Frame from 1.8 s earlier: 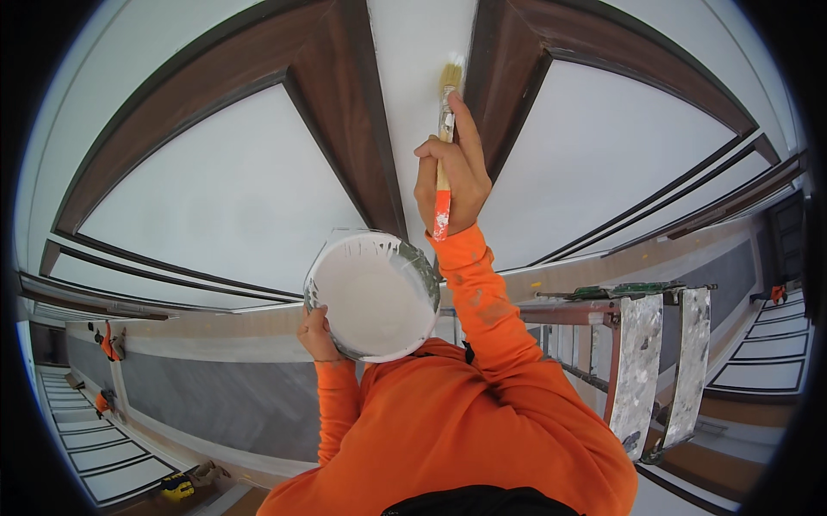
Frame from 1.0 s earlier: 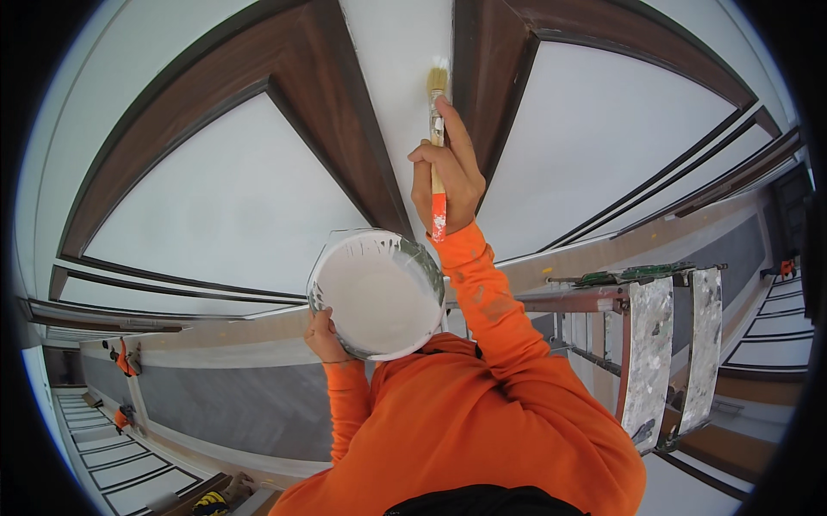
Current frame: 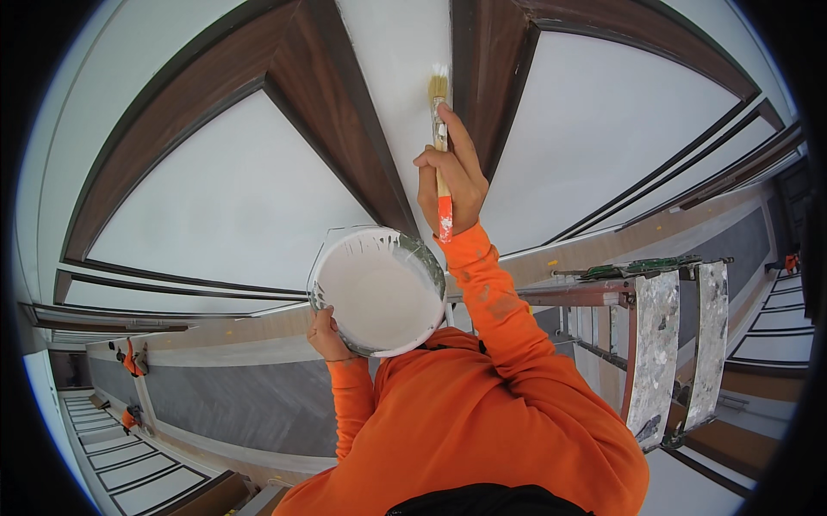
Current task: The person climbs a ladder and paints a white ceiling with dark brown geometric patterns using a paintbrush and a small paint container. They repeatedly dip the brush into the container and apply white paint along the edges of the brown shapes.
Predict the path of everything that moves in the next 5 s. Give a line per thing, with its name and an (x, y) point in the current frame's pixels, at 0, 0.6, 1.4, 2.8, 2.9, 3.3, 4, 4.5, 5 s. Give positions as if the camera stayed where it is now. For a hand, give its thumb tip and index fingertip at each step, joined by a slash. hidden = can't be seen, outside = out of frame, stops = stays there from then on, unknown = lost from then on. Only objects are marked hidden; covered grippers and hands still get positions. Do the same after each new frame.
paintbrush with orange-tipped wooden handle: (442, 152) (445, 155) (445, 159) (447, 169) (447, 169) (447, 172) (447, 175) (448, 178) (449, 182)
right hand: (433, 152)/(427, 162) (436, 157)/(429, 163) (435, 161)/(432, 169) (440, 169)/(433, 177) (440, 170)/(432, 177) (440, 174)/(432, 180) (440, 179)/(434, 185) stops

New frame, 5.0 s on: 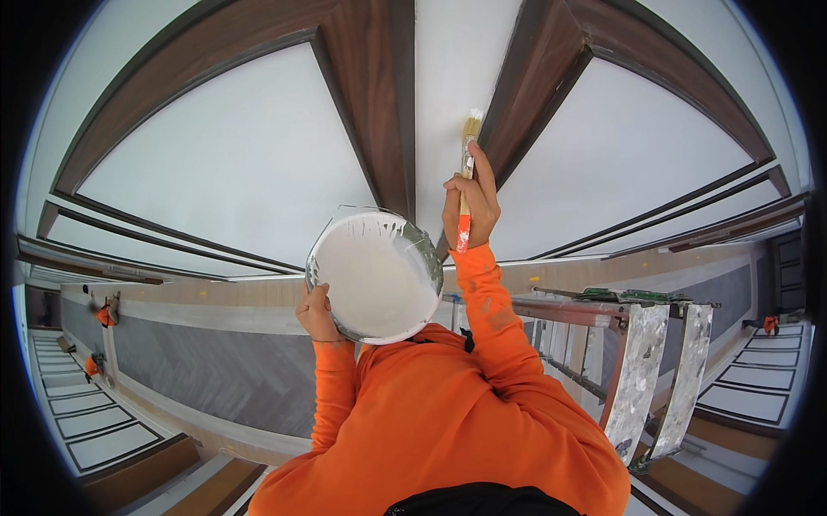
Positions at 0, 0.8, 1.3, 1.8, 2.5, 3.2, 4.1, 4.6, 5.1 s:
paintbrush with orange-tipped wooden handle: (467, 179) (465, 183) (464, 185) (461, 192) (459, 196) (457, 199) (455, 207) (453, 209) (454, 218)

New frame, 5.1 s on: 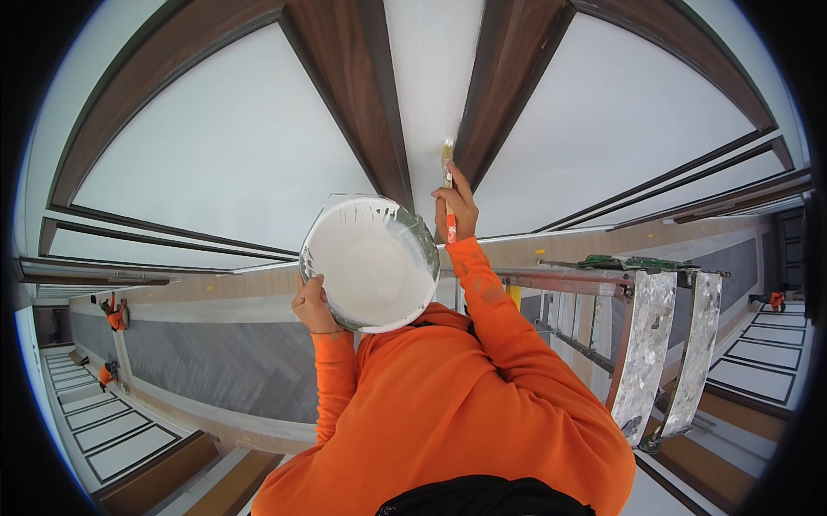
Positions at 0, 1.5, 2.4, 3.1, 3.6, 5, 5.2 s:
paintbrush with orange-tipped wooden handle: (450, 191) (448, 186) (511, 12) outside (482, 68) outside outside
left hand: (315, 277)/(318, 294) (319, 269)/(323, 273) (324, 267)/(327, 262) (323, 271)/(327, 285) (322, 272)/(326, 269) (323, 268)/(326, 271) (325, 269)/(329, 279)
right hand: (443, 193)/(439, 195) (445, 188)/(444, 189) (497, 14)/(499, 16) outside (476, 76)/(477, 76) outside outside

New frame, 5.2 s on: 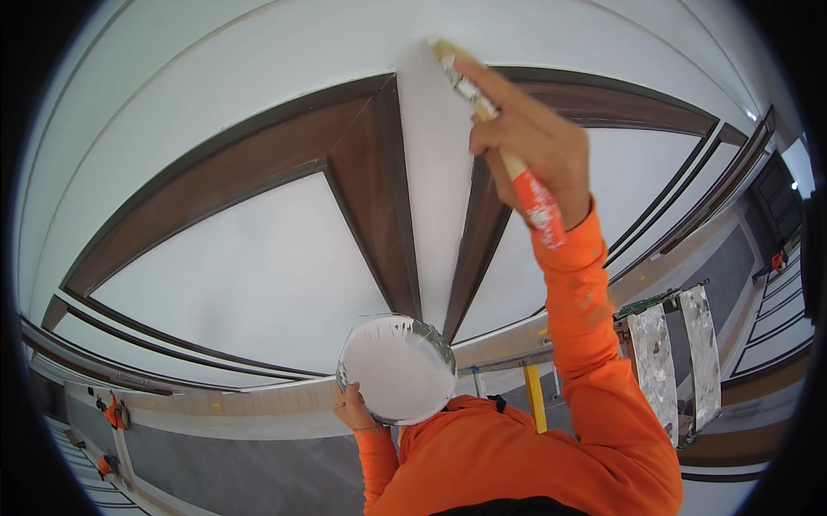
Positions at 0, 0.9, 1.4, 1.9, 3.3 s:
paintbrush with orange-tipped wooden handle: (498, 135) (467, 221) (454, 269) (470, 220) (457, 264)
right hand: (489, 129)/(495, 144) (461, 218)/(465, 220) (450, 274)/(452, 277) (457, 220)/(463, 224) (451, 271)/(453, 273)

